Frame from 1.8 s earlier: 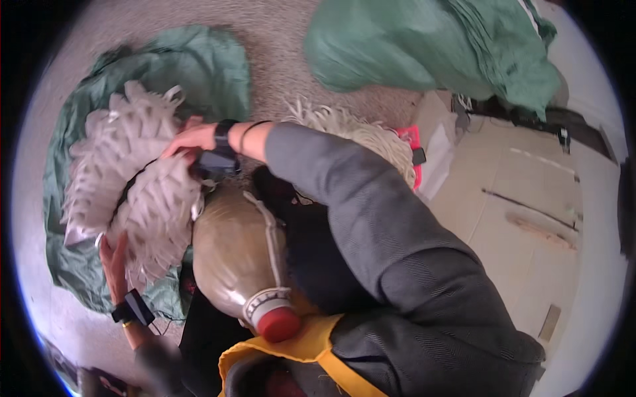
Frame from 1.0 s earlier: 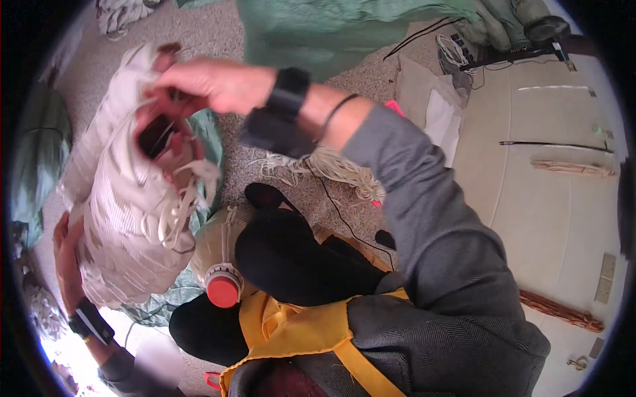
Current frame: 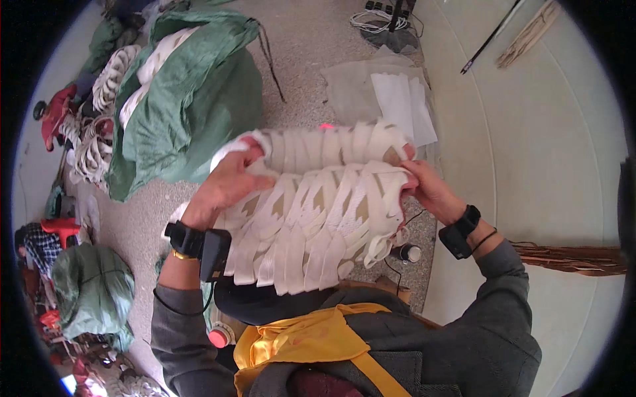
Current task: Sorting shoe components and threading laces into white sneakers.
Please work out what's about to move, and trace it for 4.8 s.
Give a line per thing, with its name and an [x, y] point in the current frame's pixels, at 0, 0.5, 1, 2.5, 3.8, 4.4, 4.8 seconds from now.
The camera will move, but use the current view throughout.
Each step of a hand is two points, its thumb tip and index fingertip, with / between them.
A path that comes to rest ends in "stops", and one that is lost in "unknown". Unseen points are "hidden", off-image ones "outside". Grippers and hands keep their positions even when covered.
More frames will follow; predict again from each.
bundle of laced white shoe uppers: [313, 203] [432, 90] [268, 115] stops
large green woven sack: [189, 104] [189, 104] [189, 104] [189, 104] [195, 111] [197, 114] [193, 120]
left hand: [270, 180]/[266, 162] [257, 141]/[260, 116] [179, 262]/[175, 261] [166, 342]/[164, 346] [182, 334]/[183, 335] [180, 304]/[179, 307] [185, 287]/[183, 289]
right hand: [400, 161]/[389, 167] [428, 109]/[424, 111] [405, 163]/[403, 165] [370, 135]/[373, 137] [177, 124]/[176, 121] [170, 117]/[167, 116] [202, 138]/[207, 131]

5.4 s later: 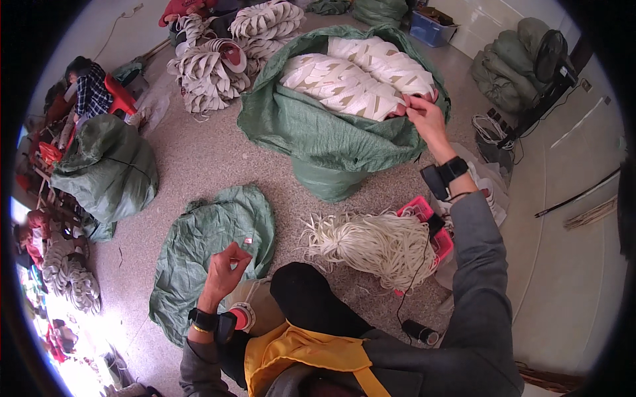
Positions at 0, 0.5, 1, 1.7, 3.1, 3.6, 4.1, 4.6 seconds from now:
bundle of unlaced white shoe uppers: [358, 77] [358, 77] [354, 76] [355, 78] [349, 75] [362, 33] [252, 141] [217, 156]
left hand: [248, 259]/[244, 258] [256, 265]/[251, 263] [259, 263]/[254, 263] [253, 285]/[247, 284] [253, 290]/[248, 290] [266, 276]/[263, 276] [272, 276]/[226, 238] [229, 292]/[216, 278]
right hand: [408, 107]/[408, 99] [391, 104]/[392, 104] [398, 96]/[397, 113] [394, 86]/[398, 93] [382, 68]/[388, 71] outside unknown

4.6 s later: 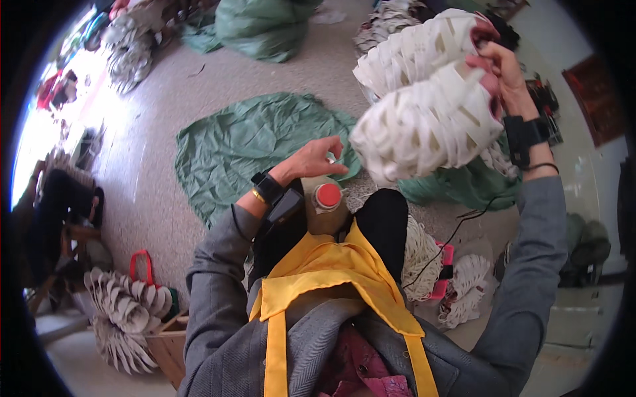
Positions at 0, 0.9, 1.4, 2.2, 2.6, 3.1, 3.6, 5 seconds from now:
bundle of unlaced white shoe uppers: [427, 99] [334, 107] [285, 110] [250, 159] [250, 157] [250, 150] [235, 156] [238, 155]
gray fabric tie strip: hidden [374, 83] [315, 80] hidden hidden hidden hidden [252, 168]
left hand: [342, 172]/[338, 154] [280, 135]/[265, 110] [234, 169]/[228, 153] [223, 191]/[215, 184] [223, 186]/[213, 177] [226, 178]/[220, 161] [213, 187]/[205, 180] [251, 183]/[244, 178]
right hand: [482, 45]/[484, 51] [368, 67]/[361, 60] [306, 70]/[298, 66] [280, 165]/[290, 154] [271, 147]/[286, 149] [275, 132]/[270, 139] [255, 143]/[263, 130] [256, 174]/[258, 169]

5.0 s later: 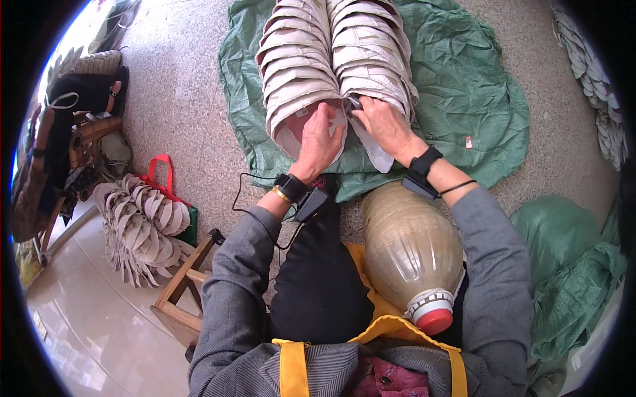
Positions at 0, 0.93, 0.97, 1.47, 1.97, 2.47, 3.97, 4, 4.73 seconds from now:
gray fabric tie strip: [353, 101] [361, 159] [363, 161] [369, 177] [403, 144] [367, 120] [337, 112] [337, 112] [353, 111]
left hand: [342, 125]/[332, 114] [346, 117]/[340, 108] [345, 117]/[339, 108] [348, 113]/[340, 106] [348, 104]/[344, 94] [347, 123]/[337, 104] [329, 130]/[321, 126] [329, 130]/[321, 126] [348, 114]/[346, 118]
right hand: [355, 113]/[363, 105] [395, 250]/[408, 238] [398, 257]/[412, 245] [398, 260]/[411, 251] [450, 200]/[458, 206] [373, 140]/[372, 116] [343, 105]/[351, 107] [342, 103]/[351, 105] [354, 118]/[355, 120]

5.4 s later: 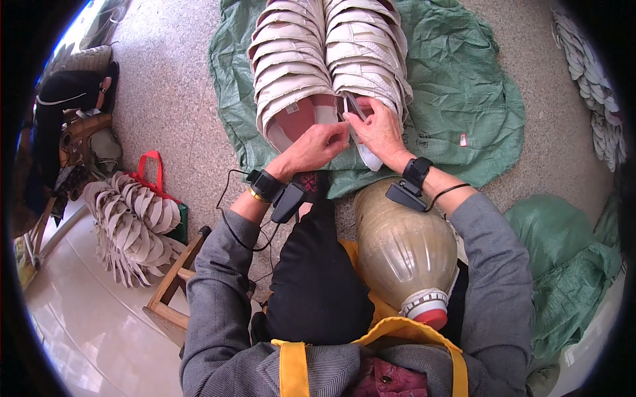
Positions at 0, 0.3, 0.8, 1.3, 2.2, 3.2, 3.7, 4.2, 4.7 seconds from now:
gray fabric tie strip: [351, 108] [346, 110] [354, 101] [353, 103] [357, 117] [349, 114] [358, 114] [360, 116] [372, 137]
left hand: [344, 144]/[337, 141] [344, 143]/[335, 141] [342, 146]/[335, 146] [341, 151]/[337, 148] [353, 141]/[348, 138] [339, 103]/[339, 89] [349, 114]/[345, 103] [336, 112]/[333, 103] [336, 109]/[334, 95]
right hand: [348, 114]/[357, 106] [353, 117]/[355, 119] [377, 114]/[380, 118] [371, 112]/[374, 120] [352, 113]/[353, 121] [350, 130]/[352, 133] [358, 138]/[355, 136] [370, 132]/[382, 136] [400, 185]/[416, 183]

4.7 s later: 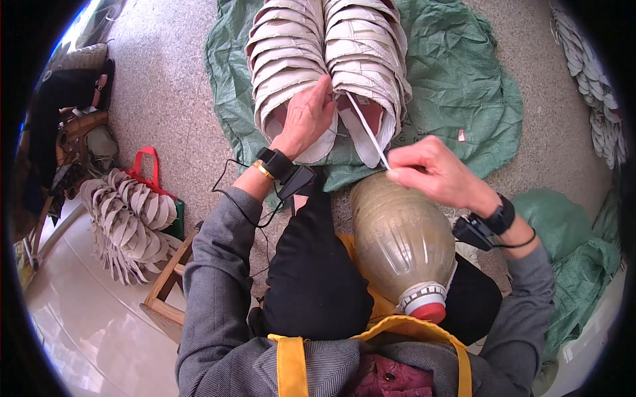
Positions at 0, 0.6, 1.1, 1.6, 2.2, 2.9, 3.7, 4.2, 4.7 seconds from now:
gray fabric tie strip: [367, 129] [389, 148] [378, 140] [342, 100] [337, 99] [336, 105] [339, 101] [339, 101] [325, 119]
left hand: [330, 102]/[328, 89] [335, 95]/[324, 86] [334, 91]/[323, 90] [334, 98]/[322, 98] [330, 107]/[329, 103] [342, 120]/[334, 118] [327, 109]/[323, 106] [335, 89]/[333, 92] [302, 117]/[301, 118]
right hand: [396, 177]/[412, 175] [448, 234]/[469, 230] [417, 197]/[433, 194] [356, 117]/[348, 100] [341, 109]/[346, 103] [348, 104]/[344, 101] [347, 95]/[352, 100] [345, 92]/[351, 99] [342, 103]/[343, 110]

